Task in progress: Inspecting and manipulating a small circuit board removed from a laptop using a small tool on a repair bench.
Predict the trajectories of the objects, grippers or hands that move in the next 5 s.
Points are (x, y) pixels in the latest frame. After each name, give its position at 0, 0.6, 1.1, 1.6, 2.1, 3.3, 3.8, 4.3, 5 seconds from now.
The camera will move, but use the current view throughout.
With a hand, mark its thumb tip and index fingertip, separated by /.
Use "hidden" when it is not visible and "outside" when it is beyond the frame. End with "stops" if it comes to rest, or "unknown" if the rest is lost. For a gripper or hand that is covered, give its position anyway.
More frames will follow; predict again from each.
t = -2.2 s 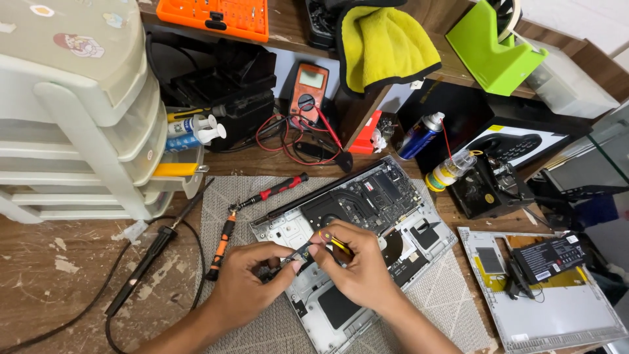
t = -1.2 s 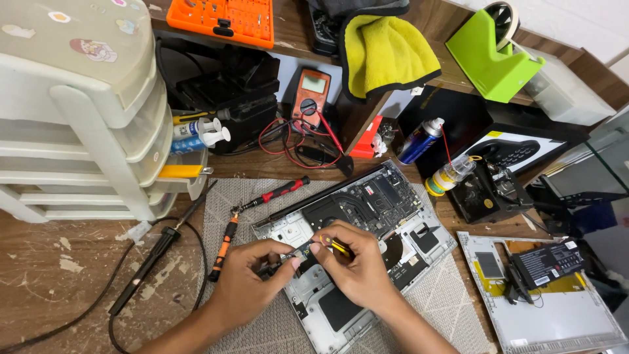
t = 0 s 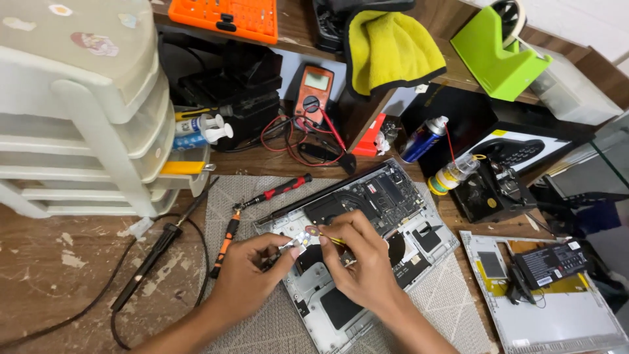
left hand: (297, 252)/(299, 252) (292, 256)/(298, 243) (292, 252)/(298, 237) (295, 254)/(295, 236) (300, 259)/(300, 232) (298, 260)/(298, 237) stops
right hand: (321, 238)/(319, 233) (308, 248)/(307, 243) (318, 240)/(313, 234) (319, 241)/(315, 234) (305, 246)/(306, 239) (308, 249)/(304, 240) (307, 249)/(306, 237) (308, 247)/(309, 240) (311, 243)/(312, 239)

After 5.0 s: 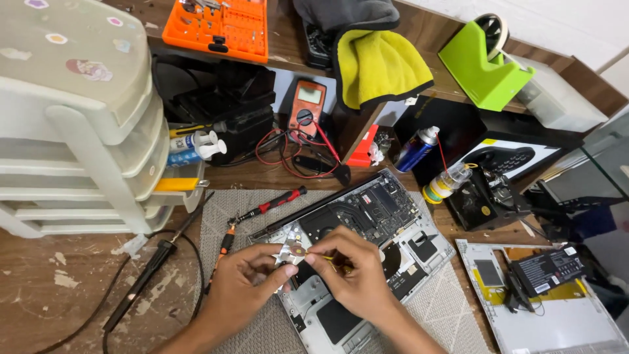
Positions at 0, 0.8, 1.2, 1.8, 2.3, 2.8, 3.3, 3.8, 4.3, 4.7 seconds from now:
small circuit board with ports: (289, 253) (288, 257) (292, 266) (294, 256) (293, 256) (291, 252) (295, 253) (290, 251) (288, 247) (293, 251)
yellow toothbrush: (333, 261) (330, 265) (329, 265) (337, 253) (336, 254) (332, 259) (334, 264) (331, 263) (349, 249) (334, 258)
left hand: (294, 272)/(295, 253) (296, 272)/(297, 256) (300, 282)/(304, 269) (299, 277)/(298, 264) (296, 273)/(295, 256) (296, 271)/(299, 252) (291, 271)/(300, 245) (289, 268)/(297, 245) (287, 269)/(293, 244) (292, 274)/(299, 245)
right hand: (306, 257)/(306, 252) (302, 260)/(304, 253) (302, 262)/(305, 259) (313, 247)/(315, 243) (312, 248)/(312, 242) (308, 255)/(308, 246) (305, 258)/(305, 249) (300, 263)/(304, 253) (322, 245)/(325, 242) (302, 261)/(303, 252)

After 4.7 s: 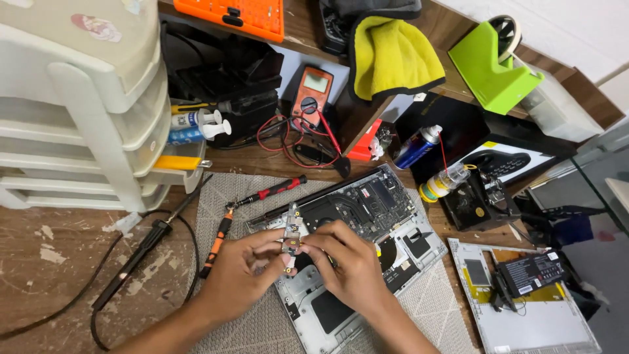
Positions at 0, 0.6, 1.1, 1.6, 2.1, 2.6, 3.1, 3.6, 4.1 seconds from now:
yellow toothbrush: (335, 248) (335, 249) (336, 244) (338, 244) (335, 247) (337, 243) (342, 237) (336, 244) (336, 246)
left hand: (291, 261)/(298, 233) (293, 268)/(301, 241) (295, 265)/(301, 240) (293, 268)/(293, 233) (291, 264)/(293, 231) (287, 257)/(289, 225) stops
right hand: (303, 248)/(304, 240) (304, 247)/(305, 242) (313, 243)/(305, 238) (313, 246)/(301, 245) (311, 246)/(302, 247) (307, 245)/(307, 238) (316, 237)/(315, 237) (309, 243)/(306, 236) (315, 247)/(307, 237)

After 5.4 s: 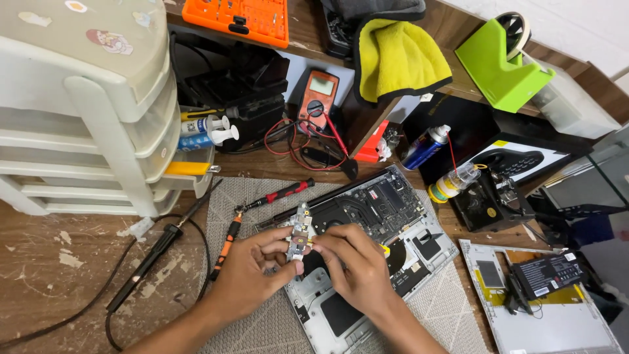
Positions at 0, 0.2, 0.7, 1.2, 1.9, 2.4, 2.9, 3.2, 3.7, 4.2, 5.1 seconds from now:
small circuit board with ports: (300, 237) (300, 238) (299, 238) (297, 236) (299, 235) (298, 232) (287, 231) (276, 238) (274, 240) (274, 246) (274, 251)
left hand: (301, 271)/(298, 228) (301, 272)/(300, 230) (301, 271)/(302, 232) (300, 269)/(292, 226) (299, 271)/(291, 224) (293, 266)/(287, 222) (298, 264)/(296, 236) (297, 265)/(289, 232) (298, 259)/(286, 235) (297, 262)/(288, 240) (299, 263)/(282, 246)
right hand: (316, 246)/(316, 239) (312, 249)/(311, 243) (309, 252)/(310, 248) (309, 256)/(304, 252) (311, 256)/(304, 250) (309, 252)/(311, 246) (311, 249)/(313, 246) (310, 254)/(309, 250) (308, 256)/(316, 254) (315, 250)/(315, 247) (315, 254)/(316, 247)

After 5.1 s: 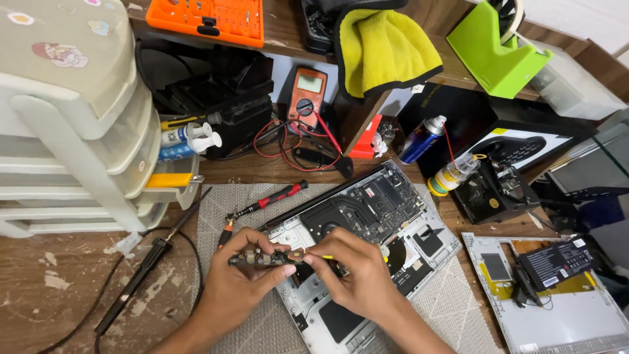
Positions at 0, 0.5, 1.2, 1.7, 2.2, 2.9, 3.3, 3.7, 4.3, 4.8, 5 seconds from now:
yellow toothbrush: (337, 259) (346, 249) (323, 303) (334, 297) (326, 297) (328, 298) (332, 291) (336, 285) (331, 281) (331, 279) (337, 272)
left hand: (291, 270)/(273, 254) (289, 274)/(274, 255) (288, 270)/(269, 257) (290, 271)/(270, 258) (295, 278)/(274, 266) (293, 280)/(277, 266) (292, 274)/(277, 261) (290, 273)/(275, 262) (290, 273)/(277, 259) (291, 272)/(276, 253) (291, 275)/(278, 252)
right hand: (304, 261)/(306, 254) (313, 247)/(316, 248) (300, 263)/(306, 274) (310, 256)/(314, 264) (304, 254)/(313, 268) (306, 256)/(314, 267) (308, 256)/(314, 265) (310, 255)/(317, 266) (301, 273)/(311, 281) (298, 273)/(309, 279) (307, 258)/(314, 264)

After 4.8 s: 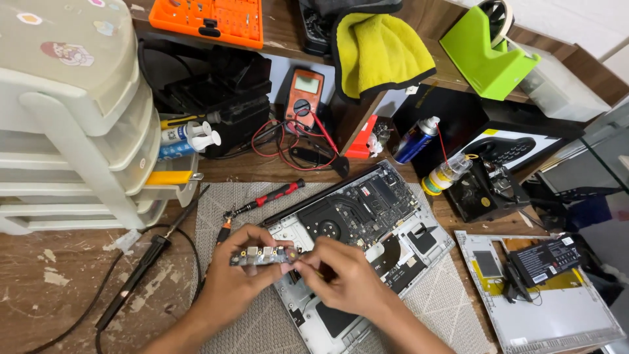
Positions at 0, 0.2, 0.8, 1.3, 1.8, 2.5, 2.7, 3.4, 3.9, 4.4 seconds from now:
small circuit board with ports: (263, 256) (265, 254) (271, 246) (287, 269) (293, 278) (284, 269) (294, 276) (288, 274) (290, 277) (290, 279)
left hand: (289, 268)/(274, 249) (289, 270)/(276, 248) (283, 264)/(282, 234) (297, 286)/(308, 246) (301, 298)/(304, 295) (288, 286)/(304, 249) (293, 294)/(288, 296) (290, 295)/(312, 272) (291, 295)/(314, 266) (292, 300)/(295, 300)
right hand: (297, 268)/(307, 274) (305, 253)/(312, 259) (295, 267)/(306, 273) (298, 270)/(307, 275) (299, 267)/(308, 275) (297, 273)/(304, 279) (303, 262)/(311, 266) (299, 269)/(311, 276) (299, 267)/(310, 275) (303, 258)/(313, 264)

